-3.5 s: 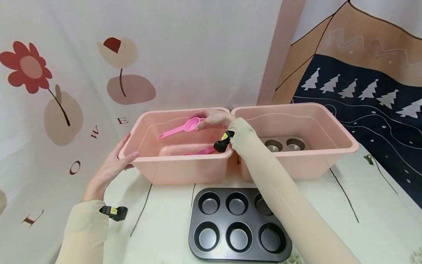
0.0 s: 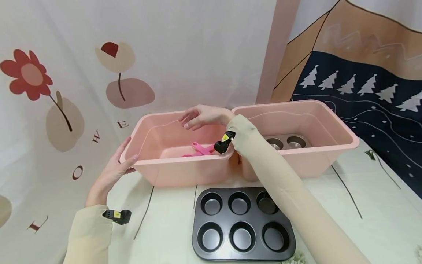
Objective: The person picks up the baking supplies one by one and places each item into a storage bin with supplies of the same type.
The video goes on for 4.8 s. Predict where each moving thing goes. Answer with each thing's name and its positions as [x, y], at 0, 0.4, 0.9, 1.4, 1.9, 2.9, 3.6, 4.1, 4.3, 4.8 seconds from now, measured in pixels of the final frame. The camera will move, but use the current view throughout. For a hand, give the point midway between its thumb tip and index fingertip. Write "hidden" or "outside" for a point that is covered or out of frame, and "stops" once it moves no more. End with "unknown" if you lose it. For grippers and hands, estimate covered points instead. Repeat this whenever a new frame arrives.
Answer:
left hand: [127, 147] [127, 146] [128, 146] [127, 146] [128, 145] [126, 147] [119, 157] [119, 169] [123, 174] [136, 185]
right hand: [176, 125] [179, 124] [187, 128] [194, 133] [205, 138] [246, 144] [281, 134] [307, 131] [316, 129] [332, 126]

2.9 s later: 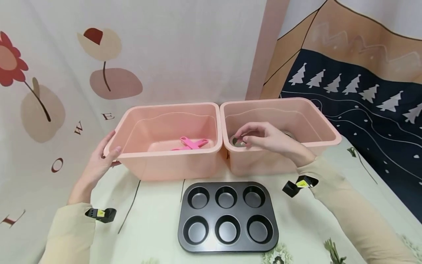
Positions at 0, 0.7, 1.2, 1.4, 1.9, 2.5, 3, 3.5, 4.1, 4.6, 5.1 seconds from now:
black six-cup muffin tin: [228, 216] [228, 216] [228, 216] [228, 216] [228, 216] [228, 216] [228, 216] [227, 216] [230, 213] [236, 213] [238, 213]
left hand: [110, 140] [103, 151] [102, 164] [107, 169] [121, 180] [144, 188] [171, 201] [178, 204] [183, 199] [190, 201] [191, 204]
right hand: [235, 140] [269, 131] [293, 128] [303, 126] [317, 124] stops

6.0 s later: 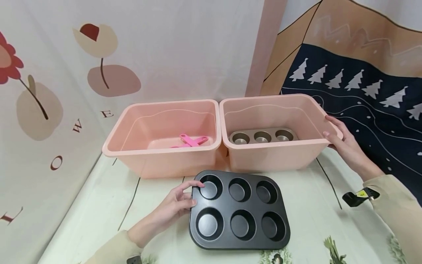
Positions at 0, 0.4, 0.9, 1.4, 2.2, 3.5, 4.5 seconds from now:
black six-cup muffin tin: [241, 209] [246, 208] [253, 207] [267, 204] [273, 178] [262, 141] [266, 126]
left hand: [196, 197] [198, 195] [202, 188] [212, 182] [212, 162] [207, 131] [213, 113]

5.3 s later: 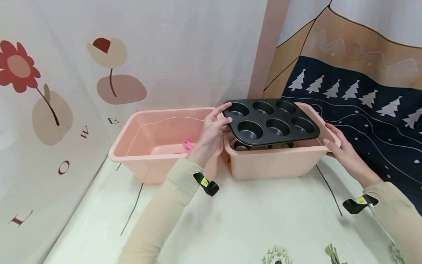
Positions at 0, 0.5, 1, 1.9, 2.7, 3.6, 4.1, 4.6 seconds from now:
black six-cup muffin tin: [271, 120] [273, 123] [275, 127] [273, 132] [270, 134] [264, 144] stops
left hand: [226, 110] [233, 111] [237, 112] [244, 114] [247, 119] [252, 124] [242, 123] [227, 124]

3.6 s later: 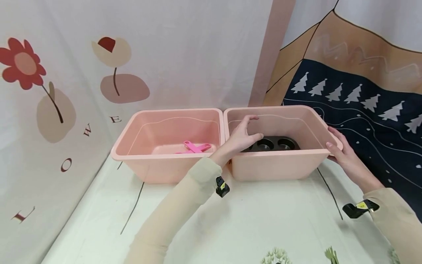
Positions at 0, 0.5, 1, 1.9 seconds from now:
left hand: [255, 126] [245, 124] [229, 125] [181, 133]

